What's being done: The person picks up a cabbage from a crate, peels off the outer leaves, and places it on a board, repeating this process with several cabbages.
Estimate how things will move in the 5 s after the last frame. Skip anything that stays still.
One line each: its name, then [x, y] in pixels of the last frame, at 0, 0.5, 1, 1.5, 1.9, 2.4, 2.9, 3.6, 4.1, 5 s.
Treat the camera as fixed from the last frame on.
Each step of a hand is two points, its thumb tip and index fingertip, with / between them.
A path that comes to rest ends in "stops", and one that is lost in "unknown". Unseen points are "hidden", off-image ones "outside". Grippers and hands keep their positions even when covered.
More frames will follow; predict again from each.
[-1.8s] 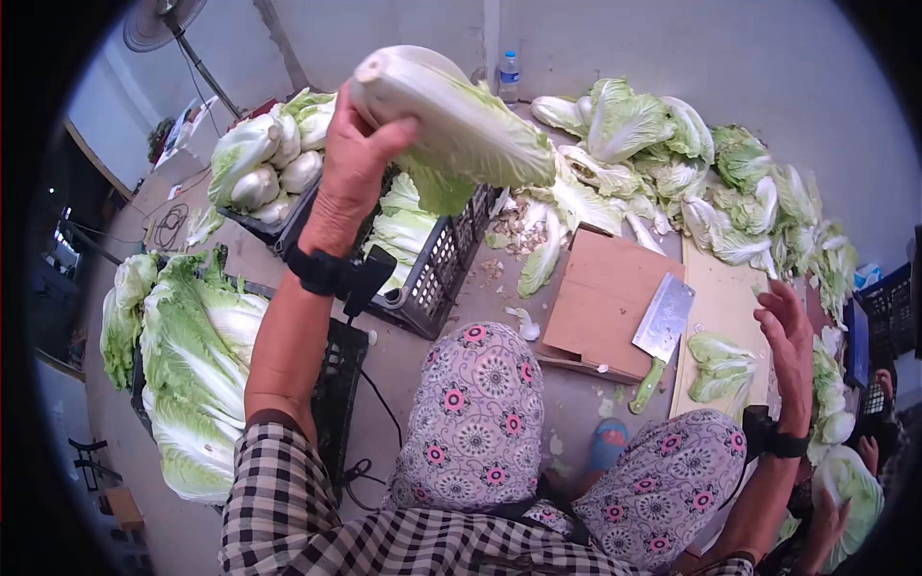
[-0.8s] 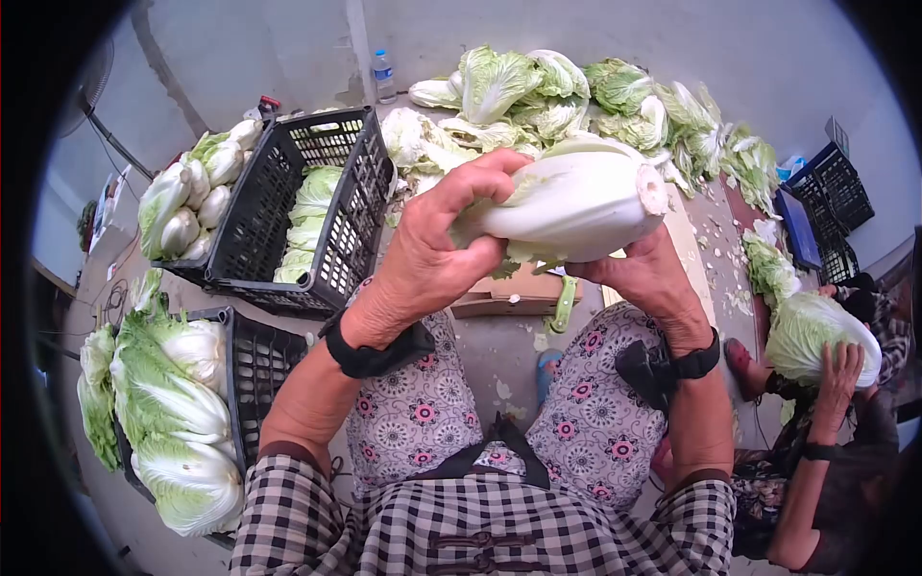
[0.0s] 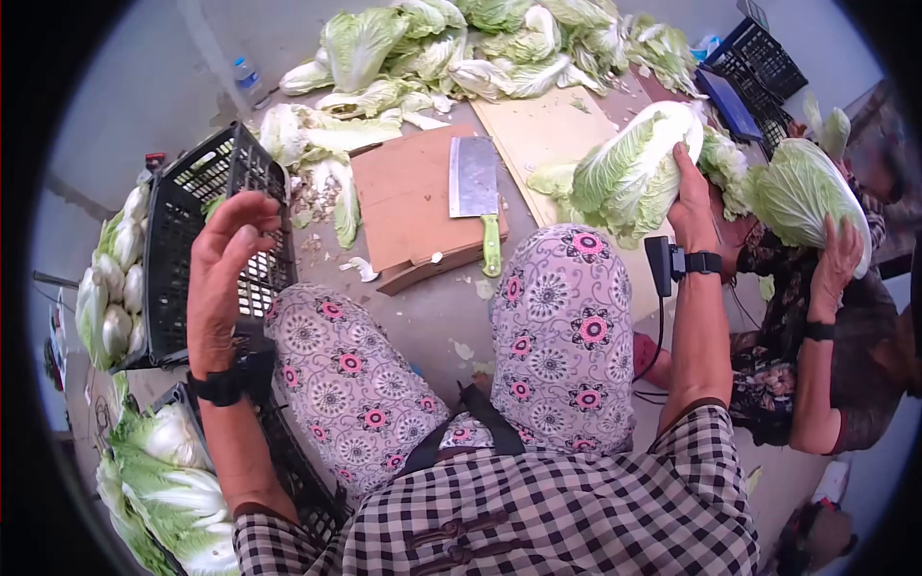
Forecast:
napa cabbage: [638, 170] [838, 289] stops
napa cabbage: [225, 300] [225, 300] [225, 300] [225, 300] [225, 300] [231, 286] [172, 225] [152, 429] [228, 525] [461, 231]
left hand: [251, 229]/[264, 200] [236, 234]/[246, 212] [168, 333]/[165, 315] [188, 277]/[185, 264] [244, 263]/[244, 254] [266, 273]/[266, 265] [137, 222]/[136, 216] [96, 396]/[84, 246] outside/[116, 391] [473, 417]/[353, 216]
right hand: [675, 147]/[664, 144] [642, 224]/[647, 224] [578, 193]/[576, 167] [432, 158]/[439, 118] [271, 201]/[272, 184] [250, 208]/[253, 196] [223, 130]/[235, 127] [75, 341]/[125, 230] [270, 529]/[209, 353] [485, 133]/[441, 94]

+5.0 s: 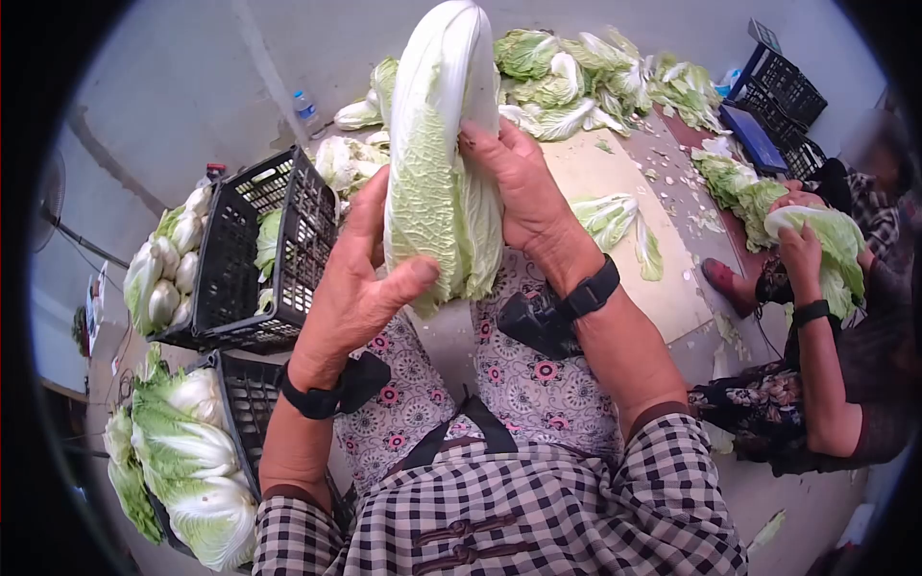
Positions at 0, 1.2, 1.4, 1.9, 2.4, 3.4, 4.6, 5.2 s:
napa cabbage: [444, 158] hidden hidden hidden hidden hidden [702, 261] [702, 261]
napa cabbage: [265, 301] [265, 301] [265, 301] [265, 301] [265, 301] [269, 276] [376, 188] [424, 154]
left hand: [441, 262]/[396, 166] [339, 240]/[350, 222] [288, 269]/[299, 252] [272, 375]/[256, 344] [250, 296]/[247, 279] [259, 265]/[253, 255] [357, 217]/[355, 179] [367, 202]/[352, 154]
right hand: [464, 123]/[450, 110] [582, 67]/[566, 64] [478, 58]/[449, 56] [318, 217]/[307, 212] [347, 197]/[340, 198] [343, 196]/[346, 200] [429, 141]/[448, 121] [447, 139]/[420, 134]

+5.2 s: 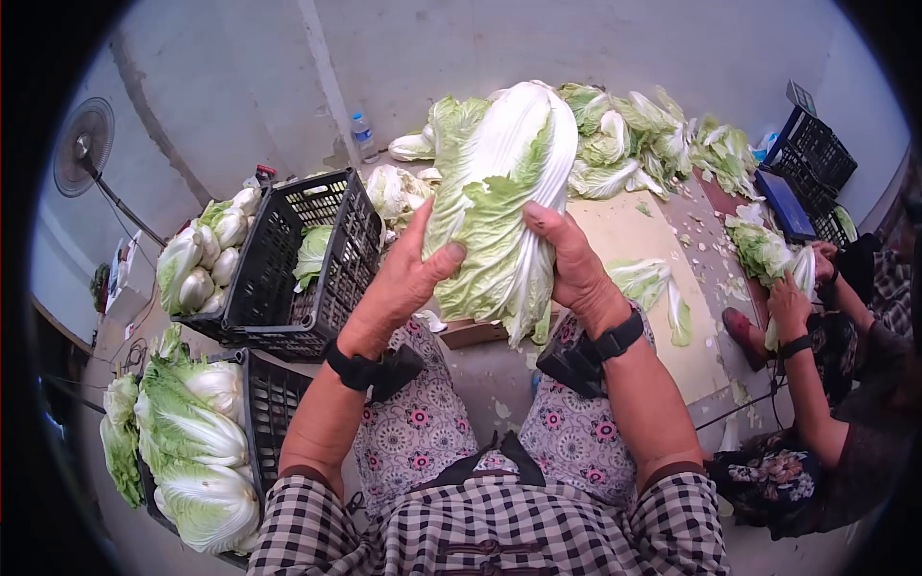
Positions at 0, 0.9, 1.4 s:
napa cabbage: [504, 209] [687, 254] [665, 283]
left hand: [464, 246]/[442, 198] [432, 235]/[434, 224] [421, 256]/[423, 244]
right hand: [532, 204]/[504, 191] [699, 237]/[689, 240] [688, 283]/[686, 288]

